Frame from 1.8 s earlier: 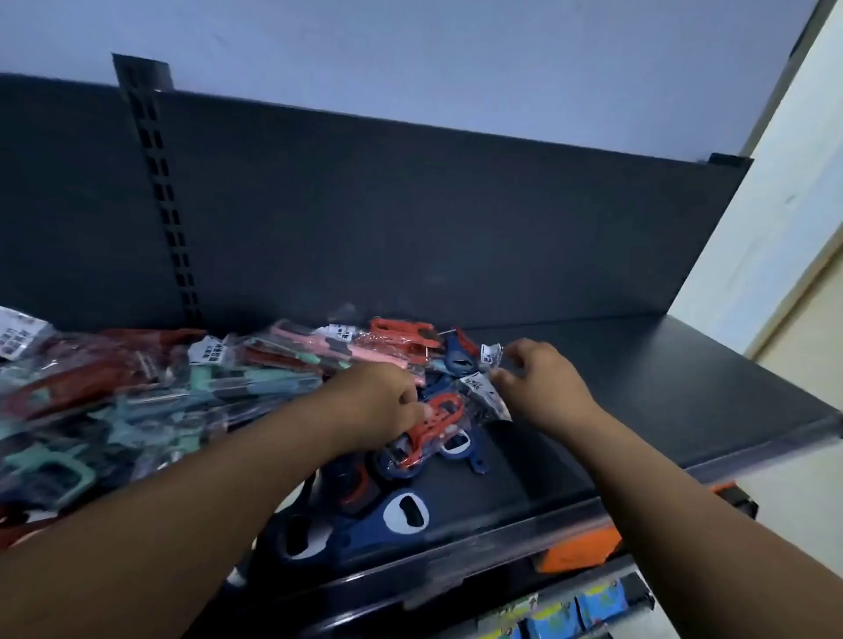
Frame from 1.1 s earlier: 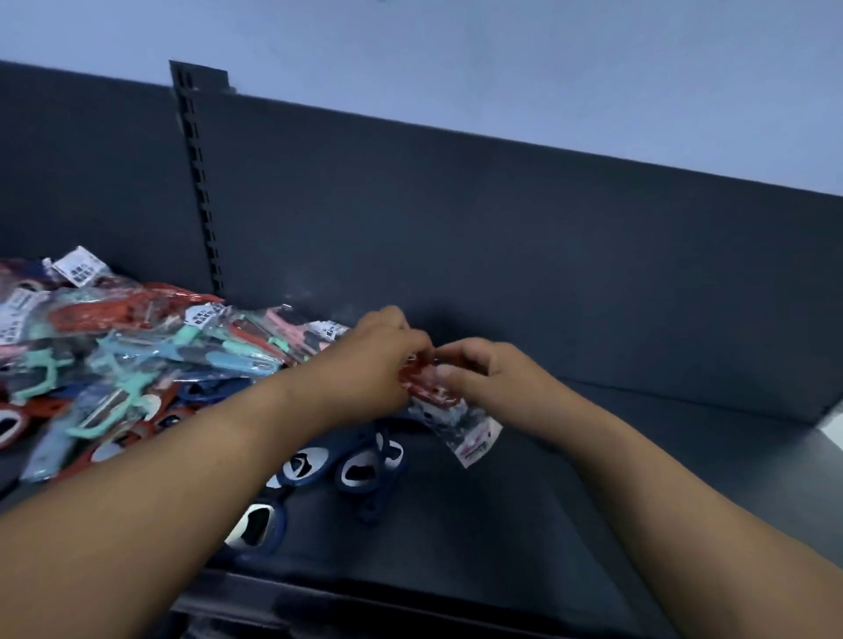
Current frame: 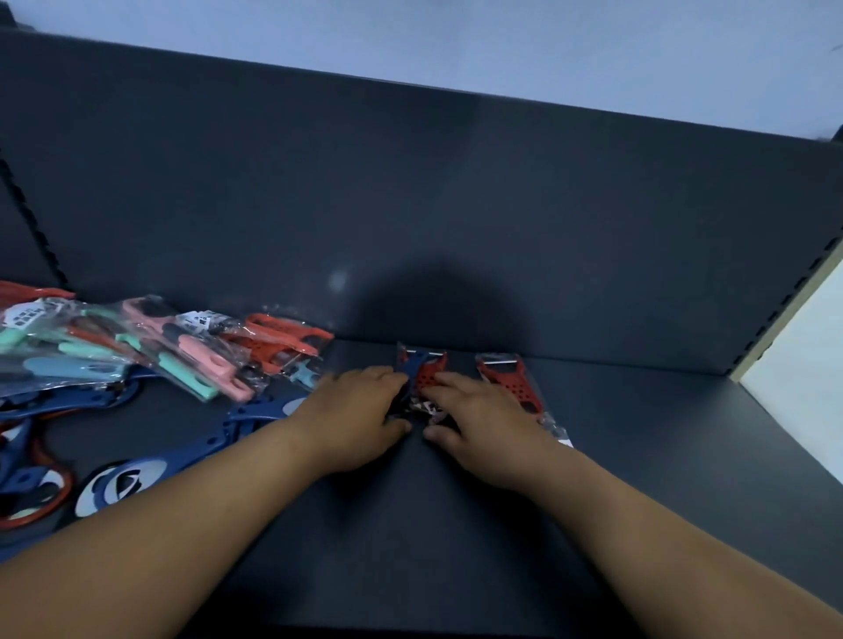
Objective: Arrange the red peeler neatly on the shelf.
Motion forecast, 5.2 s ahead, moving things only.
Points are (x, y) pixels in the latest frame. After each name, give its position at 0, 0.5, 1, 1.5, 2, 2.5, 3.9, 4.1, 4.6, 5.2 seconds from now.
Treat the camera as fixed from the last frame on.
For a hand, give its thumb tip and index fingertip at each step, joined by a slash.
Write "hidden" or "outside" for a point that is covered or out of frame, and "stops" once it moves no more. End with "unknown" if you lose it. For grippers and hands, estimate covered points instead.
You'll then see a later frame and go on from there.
red peeler in clear bag: (514, 385) (514, 385) (514, 385) (514, 385) (514, 385) (514, 385) (514, 385) (642, 401) (635, 406) (647, 414)
red peeler in clear bag: (429, 377) (442, 367) (376, 379) (376, 379) (376, 379) (376, 379) (557, 397) (575, 396) stops
red peeler in clear bag: (287, 333) (259, 326) (334, 355) (399, 349) (459, 384) (466, 390) (514, 432) (517, 418) (504, 421) (497, 434)
red peeler in clear bag: (267, 354) (267, 354) (267, 354) (267, 354) (304, 343) (325, 369) (495, 367) stops
dark blue bottle opener: (412, 370) (394, 394) (384, 397) stops
light blue peeler in clear bag: (302, 374) (302, 374) (302, 374) (302, 374) (322, 442) (266, 458) (262, 425) stops
left hand: (413, 418)/(413, 373) (352, 356)/(342, 334) (309, 345)/(326, 339) (378, 327)/(390, 331) (342, 387)/(361, 357) (322, 417)/(289, 339) (537, 430)/(521, 372) (526, 413)/(526, 366) (464, 370)/(457, 369) (456, 380)/(449, 384)
right hand: (423, 424)/(418, 380) (443, 407)/(443, 367) (371, 391)/(371, 345) (409, 340)/(413, 319) (458, 374)/(475, 331) (332, 422)/(329, 361) (551, 413)/(532, 394) (556, 442)/(555, 392) (616, 432)/(629, 403) (506, 430)/(490, 388)

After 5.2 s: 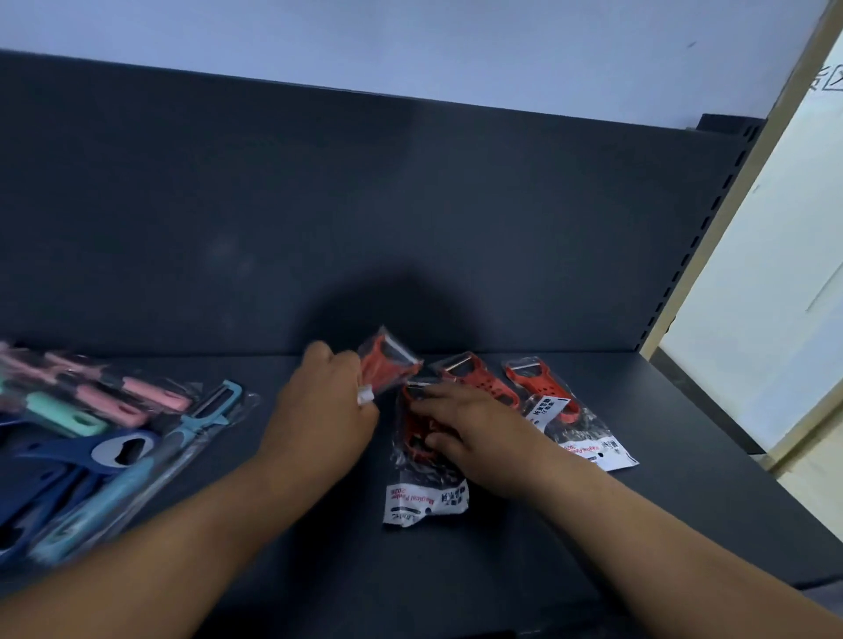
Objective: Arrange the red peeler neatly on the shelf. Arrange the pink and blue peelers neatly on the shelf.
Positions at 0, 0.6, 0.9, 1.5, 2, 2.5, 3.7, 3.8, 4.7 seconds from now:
red peeler in clear bag: (553, 398) (567, 392) (571, 395) (571, 395) (571, 395) (571, 395) (615, 371) (610, 369) (589, 378)
red peeler in clear bag: (485, 382) (501, 389) (504, 385) (511, 377) (511, 377) hidden (559, 375) (559, 373) (569, 381)
red peeler in clear bag: (420, 435) (461, 401) (466, 401) (466, 381) (462, 385) (466, 384) (513, 376) (519, 374) (521, 380)
red peeler in clear bag: (383, 365) (414, 380) (433, 383) (421, 379) (425, 388) (432, 386) (461, 370) (468, 369) (482, 388)
left hand: (366, 386)/(355, 392) (454, 444)/(453, 389) (449, 423)/(448, 391) (405, 435)/(418, 434) (427, 346)/(424, 368) (434, 398)/(434, 351) (541, 409)/(528, 374) (545, 409)/(533, 374) (163, 420)/(141, 368)
right hand: (423, 431)/(407, 390) (494, 405)/(504, 410) (477, 388)/(460, 363) (456, 424)/(430, 380) (456, 424)/(436, 372) (473, 393)/(472, 339) (566, 392)/(568, 362) (562, 391)/(566, 362) (202, 434)/(211, 369)

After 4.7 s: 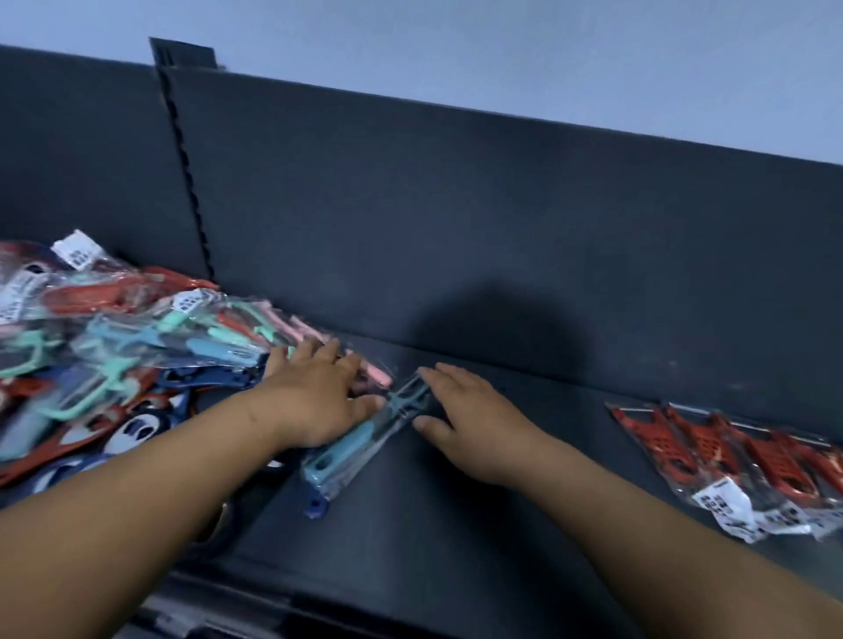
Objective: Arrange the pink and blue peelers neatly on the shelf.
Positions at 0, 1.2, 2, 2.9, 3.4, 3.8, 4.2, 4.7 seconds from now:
dark blue bottle opener: (476, 409) (476, 409) (483, 408) (560, 408) (560, 408) (560, 408) (560, 408) hidden
light blue peeler in clear bag: (366, 436) (358, 478) (396, 459) (417, 381) (236, 320) (216, 324) (168, 298) outside
pink peeler in clear bag: (283, 327) (317, 344) (316, 342) (316, 342) (306, 340) (292, 339) (170, 287) outside
pink peeler in clear bag: (345, 356) (330, 337) (335, 341) (335, 341) (324, 337) (310, 338) (209, 277) outside
mint green peeler in clear bag: hidden (324, 372) (311, 357) (311, 357) (313, 365) (296, 360) (226, 349) (92, 326)
left hand: (384, 394)/(364, 346) (296, 359)/(309, 347) (395, 467)/(399, 418) (423, 390)/(422, 353) (234, 320)/(234, 314) (205, 330)/(214, 314) (151, 315)/(175, 288) outside
right hand: (413, 415)/(419, 359) (325, 372)/(350, 351) (474, 424)/(481, 395) (459, 368)/(474, 346) (308, 368)/(362, 335) (311, 372)/(327, 372) (206, 308)/(194, 307) outside

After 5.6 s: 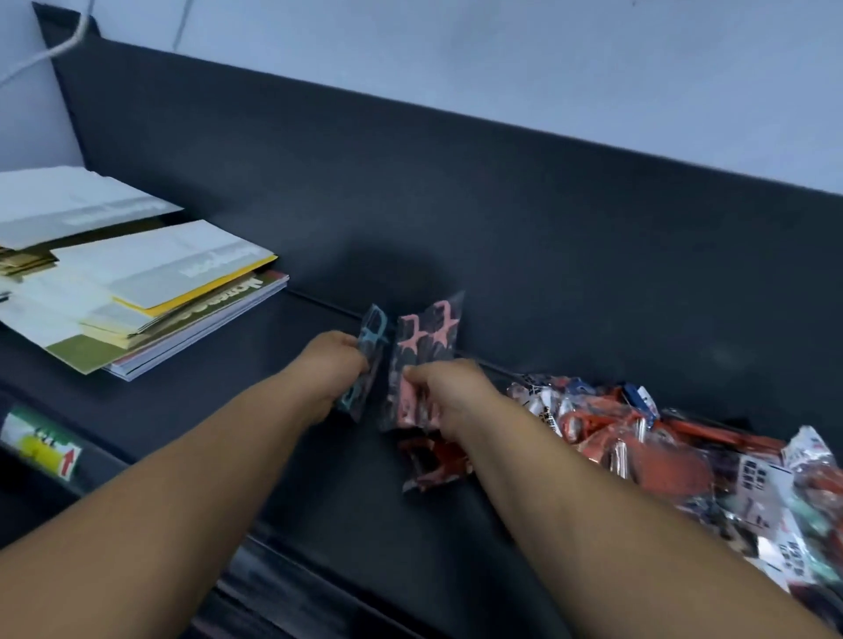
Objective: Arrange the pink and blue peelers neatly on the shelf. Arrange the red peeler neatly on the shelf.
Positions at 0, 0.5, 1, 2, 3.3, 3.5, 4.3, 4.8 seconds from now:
light blue peeler in clear bag: (365, 358) (394, 368) (364, 364) stops
pink peeler in clear bag: (408, 369) (470, 410) (444, 400) (411, 392) stops
pink peeler in clear bag: (441, 349) (502, 398) (484, 379) (491, 404) (455, 406) stops
red peeler in clear bag: (437, 462) (437, 462) (437, 462) (437, 462) (593, 464) (648, 441) outside outside
red peeler in clear bag: hidden hidden hidden hidden hidden hidden (789, 530) outside
left hand: (366, 367)/(377, 355) (382, 367)/(382, 346) (447, 389)/(451, 352) (492, 446)/(493, 417) (584, 479)/(575, 413) (611, 566)/(555, 477) outside/(766, 539) outside
right hand: (397, 372)/(399, 376) (467, 420)/(475, 403) (466, 418)/(479, 367) (494, 444)/(478, 430) (602, 478)/(613, 479) (660, 465)/(683, 469) outside outside

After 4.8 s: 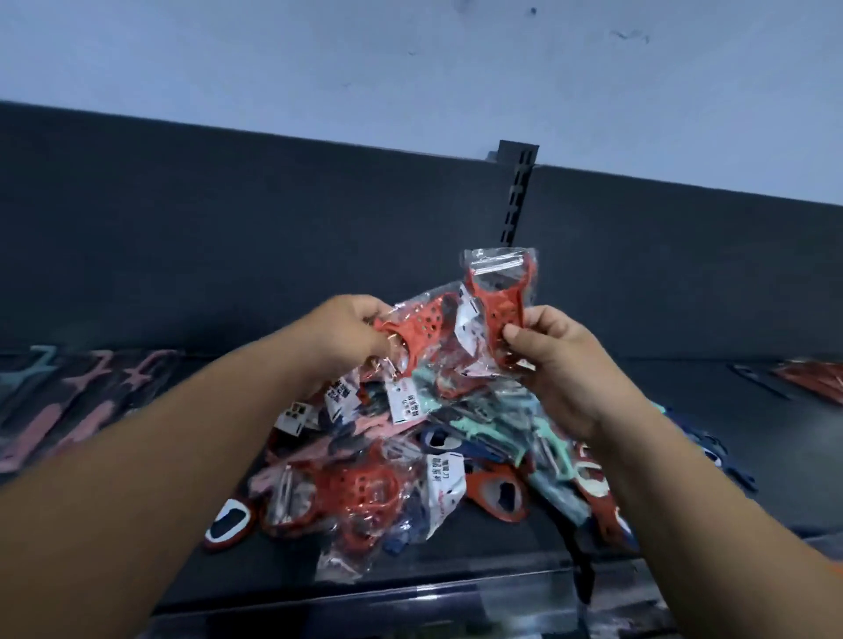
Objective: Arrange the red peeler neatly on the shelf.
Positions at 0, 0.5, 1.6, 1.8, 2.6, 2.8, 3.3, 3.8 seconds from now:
red peeler in clear bag: (501, 303) (603, 337) outside outside (829, 370) outside (837, 355) (714, 389)
red peeler in clear bag: (415, 332) (586, 348) (786, 354) (812, 352) (782, 362) (788, 375) (797, 381) (782, 368)
red peeler in clear bag: (461, 362) (610, 357) outside outside outside outside outside hidden
left hand: (390, 353)/(406, 334) (576, 363)/(585, 359) (791, 371)/(792, 367) (814, 366)/(818, 362) (798, 365)/(786, 365) (808, 378)/(788, 381) (775, 385)/(761, 370) (756, 384)/(741, 350)
right hand: (498, 333)/(508, 329) (646, 359)/(669, 355) outside outside outside outside outside (804, 364)/(795, 348)

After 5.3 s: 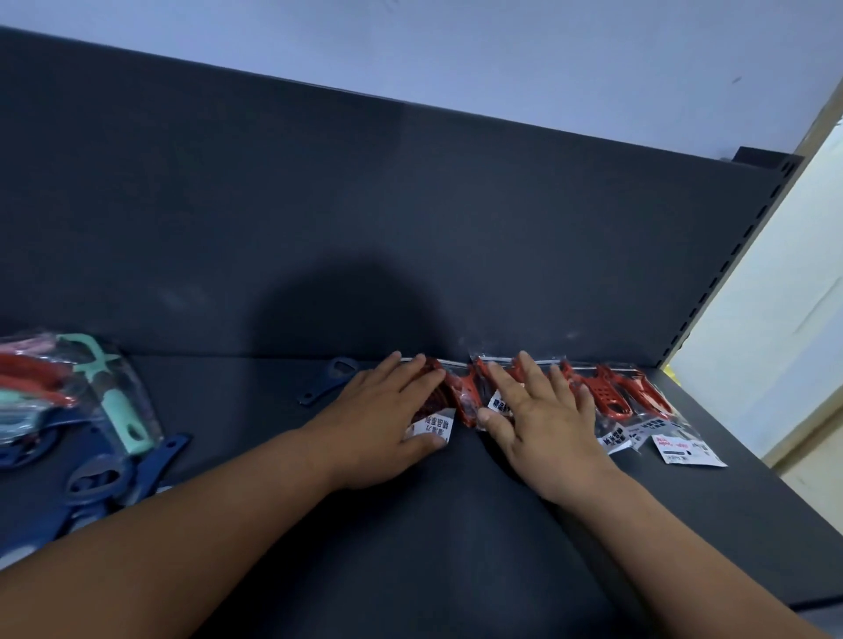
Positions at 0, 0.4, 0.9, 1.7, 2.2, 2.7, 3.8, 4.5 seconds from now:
mint green peeler in clear bag: (112, 399) (112, 399) (78, 371) hidden hidden hidden (102, 386) (102, 386)
red peeler in clear bag: (432, 395) (484, 385) stops
red peeler in clear bag: (465, 393) (467, 386) (467, 386) (467, 386) (467, 386) (467, 386) (527, 382) (512, 390)
red peeler in clear bag: hidden outside outside outside outside outside (451, 395) (417, 387)
red peeler in clear bag: (33, 378) (33, 378) (33, 378) outside outside (173, 338) (474, 396) (455, 397)
left hand: (446, 435)/(446, 360) (283, 383)/(276, 315) outside outside outside (57, 325)/(56, 318) (455, 363)/(442, 330) (251, 355)/(237, 314)
right hand: (481, 404)/(490, 353) (315, 413)/(327, 358) (6, 413)/(44, 369) outside outside (176, 370)/(198, 337) (535, 371)/(532, 350) (289, 422)/(303, 389)

